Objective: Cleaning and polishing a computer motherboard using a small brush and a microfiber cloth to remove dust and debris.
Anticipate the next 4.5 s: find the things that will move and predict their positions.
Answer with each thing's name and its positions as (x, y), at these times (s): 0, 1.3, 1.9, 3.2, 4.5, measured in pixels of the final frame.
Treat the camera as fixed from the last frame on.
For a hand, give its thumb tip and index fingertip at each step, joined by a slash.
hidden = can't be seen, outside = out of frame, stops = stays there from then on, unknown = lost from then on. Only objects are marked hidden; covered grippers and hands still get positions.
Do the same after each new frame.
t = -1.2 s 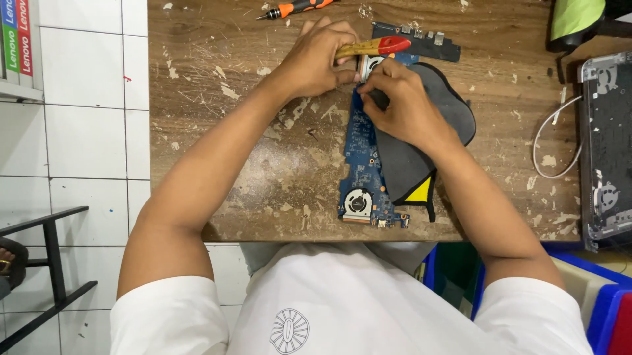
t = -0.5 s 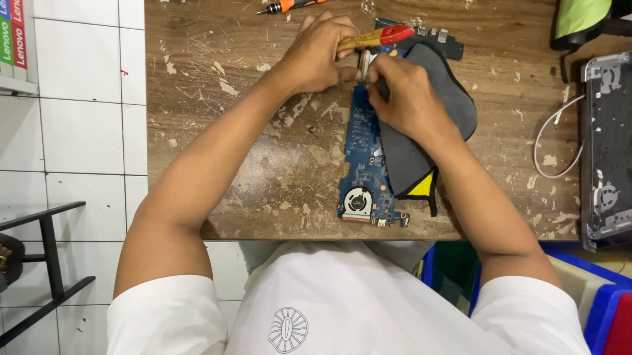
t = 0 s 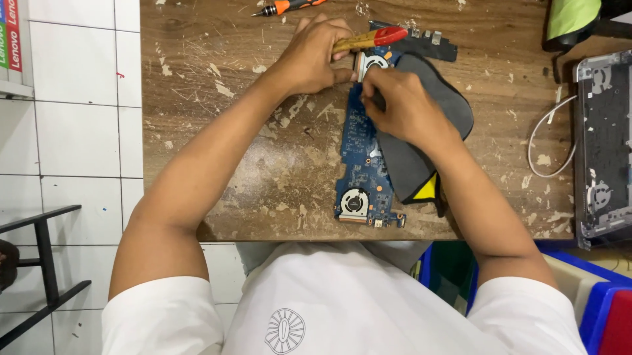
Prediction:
gray and yellow microfiber cloth: (420, 131) (406, 140) (413, 156) (447, 188) (470, 186)
small brush with red-tipped yellow handle: (369, 39) (370, 45) (372, 43) (365, 43) (358, 45)
right hand: (369, 102)/(372, 101) (350, 148)/(360, 150) (358, 164)/(377, 168) (390, 183)/(413, 187) (411, 170)/(439, 179)

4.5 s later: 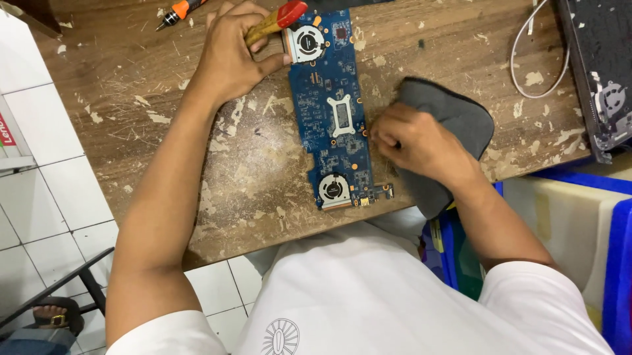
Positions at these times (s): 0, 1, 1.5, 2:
gray and yellow microfiber cloth: (439, 141) (424, 125) (416, 118) (434, 103)
left hand: (293, 61)/(270, 50) (294, 63)/(281, 36) (291, 64)/(271, 55) (291, 65)/(274, 50)
right hand: (375, 141)/(403, 144) (357, 106)/(388, 105) (363, 70)/(390, 84) (404, 54)/(419, 64)

